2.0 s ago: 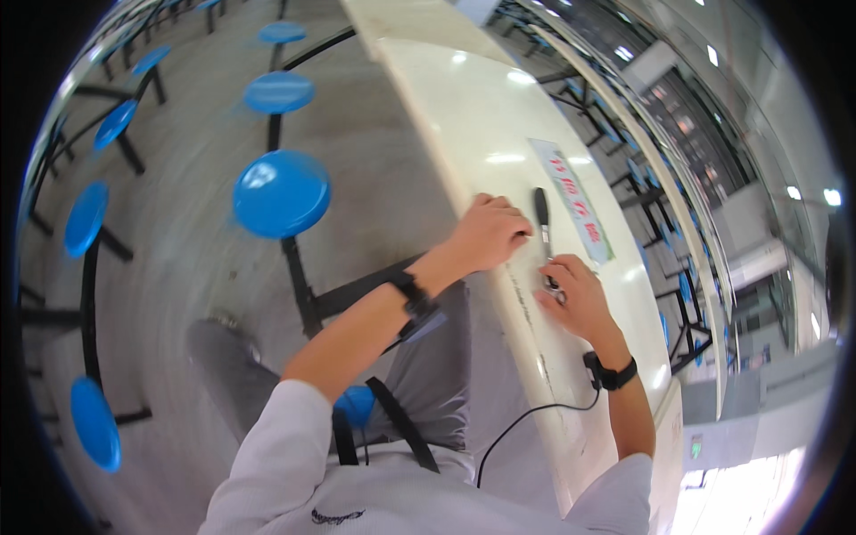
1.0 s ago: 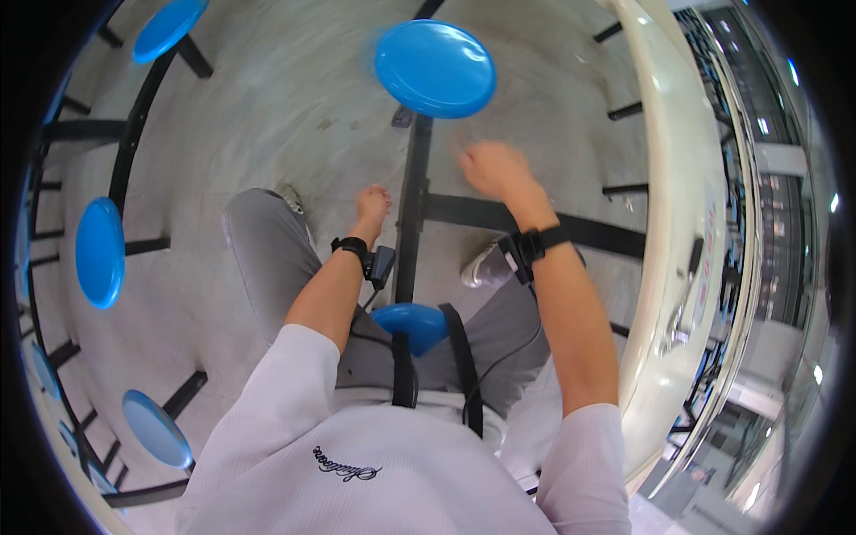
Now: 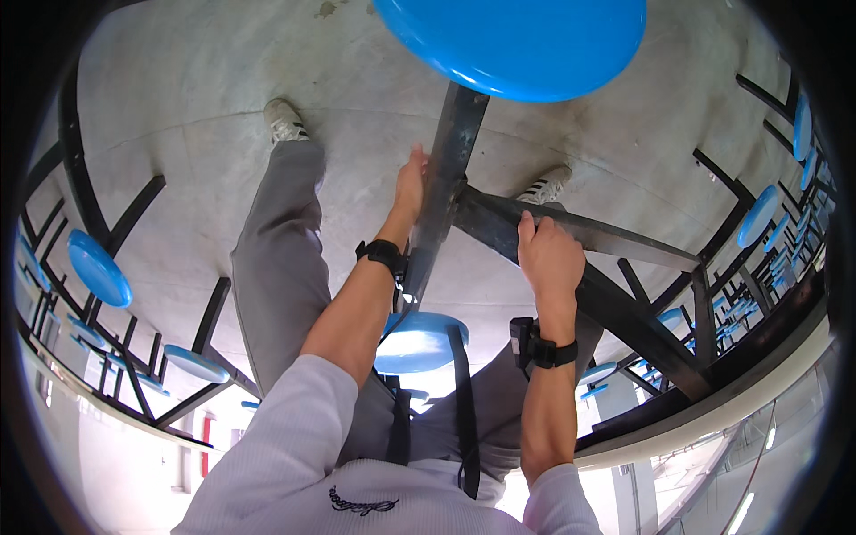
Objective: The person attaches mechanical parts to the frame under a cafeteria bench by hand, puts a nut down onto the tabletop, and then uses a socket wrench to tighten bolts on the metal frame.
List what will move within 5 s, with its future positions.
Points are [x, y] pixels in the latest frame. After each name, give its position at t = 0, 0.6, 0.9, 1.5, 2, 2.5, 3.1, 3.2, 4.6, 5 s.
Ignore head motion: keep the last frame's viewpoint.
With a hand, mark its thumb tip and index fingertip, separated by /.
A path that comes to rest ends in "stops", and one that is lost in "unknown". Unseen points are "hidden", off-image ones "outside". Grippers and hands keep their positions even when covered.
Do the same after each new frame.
left hand: [414, 150]/[437, 166] [413, 160]/[444, 176] [408, 164]/[433, 182] [413, 198]/[422, 196] [419, 195]/[418, 189] [418, 195]/[419, 187] [412, 189]/[407, 183] [411, 189]/[406, 183] [400, 152]/[413, 148] [397, 155]/[408, 149]
right hand: [529, 221]/[543, 242] [527, 235]/[542, 252] [526, 238]/[544, 252] [445, 216]/[467, 208] [444, 216]/[467, 206] [443, 213]/[470, 206] [438, 211]/[466, 206] [437, 212]/[465, 207] [435, 182]/[465, 173] [432, 180]/[462, 168]

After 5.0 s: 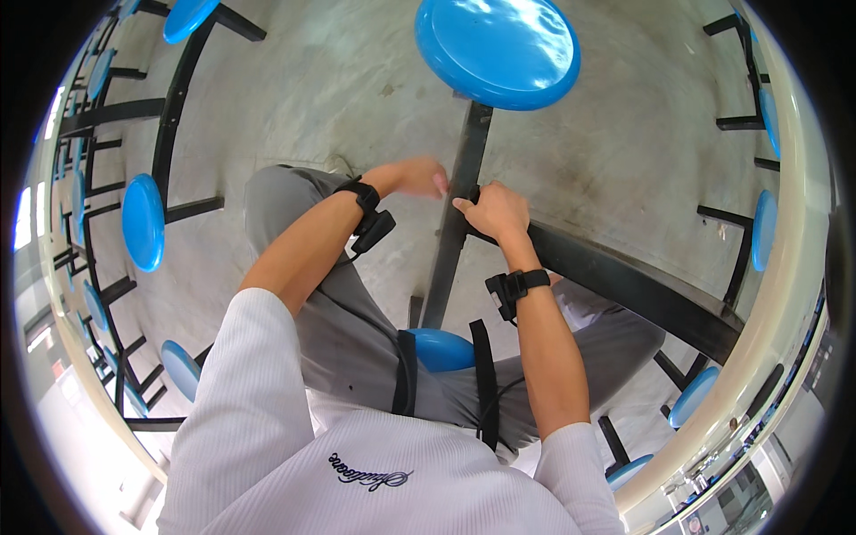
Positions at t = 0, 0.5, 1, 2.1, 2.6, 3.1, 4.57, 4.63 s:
left hand: [434, 194]/[443, 193] [455, 186]/[471, 203] [451, 206]/[481, 227] [459, 216]/[486, 243] [445, 213]/[454, 219] [454, 227]/[456, 225] [699, 437]/[706, 431] [700, 462]/[706, 454]
right hand: [461, 205]/[486, 203] [464, 217]/[486, 212] [507, 248]/[532, 240] [525, 277]/[561, 271] [522, 272]/[553, 267] [473, 235]/[495, 231] [425, 216]/[449, 216] [425, 220]/[449, 220]

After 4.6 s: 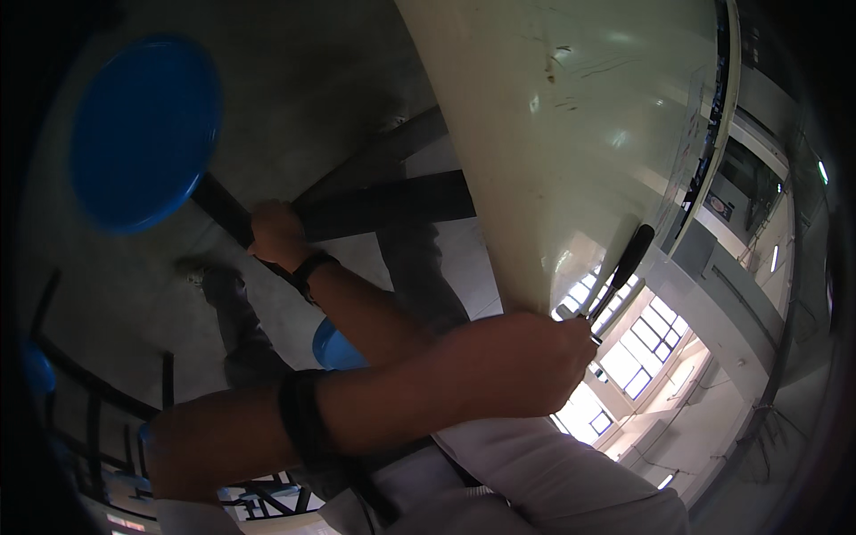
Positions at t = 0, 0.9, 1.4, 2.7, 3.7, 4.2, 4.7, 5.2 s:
small metal nut: hidden hidden [174, 226] [281, 220] stops
left hand: [574, 366]/[585, 352] [609, 357]/[620, 344] [171, 250]/[178, 237] [276, 220]/[282, 217] [276, 225]/[277, 219] [278, 228]/[273, 218] [276, 223]/[284, 221] [277, 227]/[280, 221]
right hand: [266, 247]/[279, 225] [280, 239]/[296, 213] [278, 241]/[293, 217] [292, 228]/[307, 204] stops

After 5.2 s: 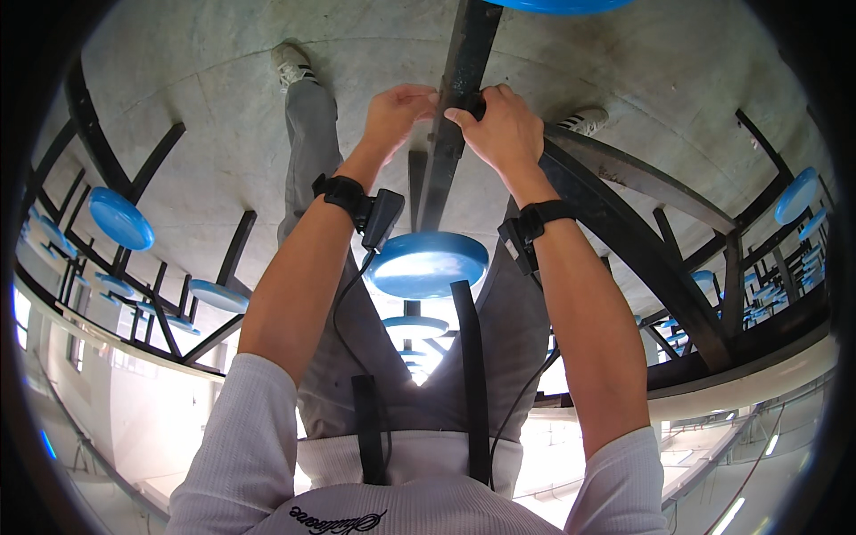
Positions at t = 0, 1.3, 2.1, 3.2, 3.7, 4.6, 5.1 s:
left hand: [434, 98]/[434, 94] [434, 98]/[432, 85] [432, 90]/[431, 84] [432, 81]/[430, 78] [437, 89]/[436, 88] [434, 85]/[436, 85] [355, 86]/[368, 103]
right hand: [456, 112]/[487, 107] [456, 111]/[487, 108] [455, 111]/[488, 106] [456, 110]/[488, 105] [455, 109]/[488, 105] [455, 109]/[487, 105] [518, 143]/[519, 133]

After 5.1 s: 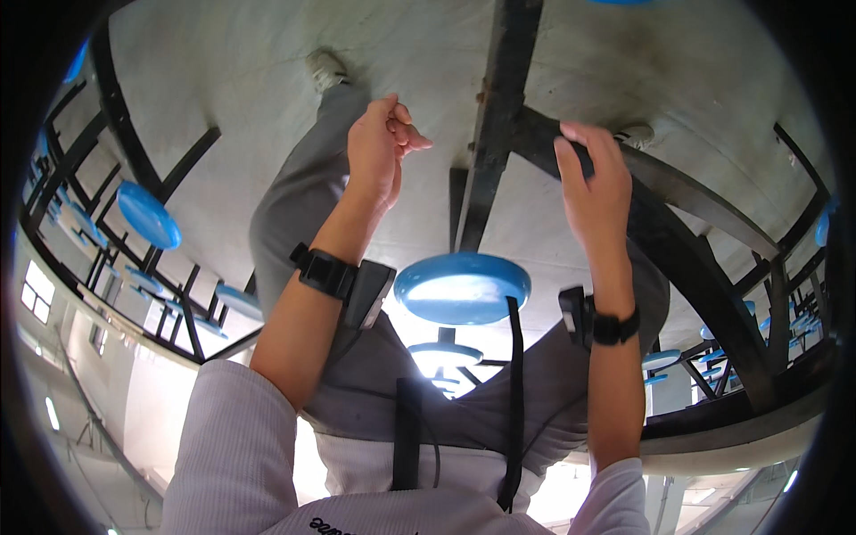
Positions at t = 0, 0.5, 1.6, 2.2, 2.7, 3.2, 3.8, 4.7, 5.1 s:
ratchet socket wrench with black handle: hidden hidden [756, 430] [754, 435] [731, 439] [714, 435] [696, 444] [419, 376] [476, 288]
silver combination wrench: hidden hidden [720, 423] [720, 423] [720, 423] [720, 423] [723, 424] [537, 369] [576, 176]
left hand: [391, 97]/[405, 115] [409, 8]/[425, 14] [719, 400]/[727, 392] [747, 404]/[746, 412] [755, 447]/[763, 446] [713, 415]/[721, 423] [687, 424]/[699, 427] [447, 345]/[434, 337] [483, 271]/[487, 252]
right hand: [570, 164]/[571, 152] [575, 161]/[574, 158] [576, 145]/[585, 127] [555, 135]/[564, 119] [563, 139]/[574, 126] [565, 135]/[578, 120] [572, 109]/[583, 96] [549, 288]/[491, 240] [570, 165]/[545, 166]

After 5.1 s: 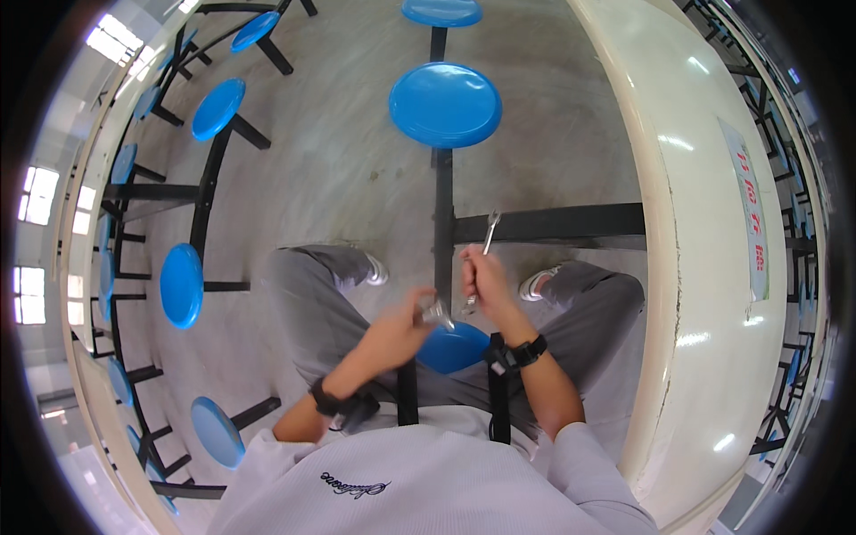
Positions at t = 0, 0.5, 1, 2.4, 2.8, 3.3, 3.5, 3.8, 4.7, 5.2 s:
ratchet socket wrench with black handle: [423, 318] [400, 280] [417, 291] stops
silver combination wrench: [481, 261] [483, 276] [478, 282] [473, 285] [468, 287] [474, 286] [473, 287] [469, 283] [467, 275] [478, 284]
left hand: [429, 321]/[429, 301] [408, 238]/[407, 241] [421, 252]/[420, 252] [428, 247]/[426, 256] stops
right hand: [473, 251]/[462, 263] [474, 268]/[486, 282] [473, 266]/[479, 292] [458, 261]/[455, 274] [459, 270]/[456, 275] [465, 273]/[462, 267] [462, 274]/[460, 264] [461, 271]/[455, 262] [451, 255]/[450, 268] [471, 272]/[466, 272]

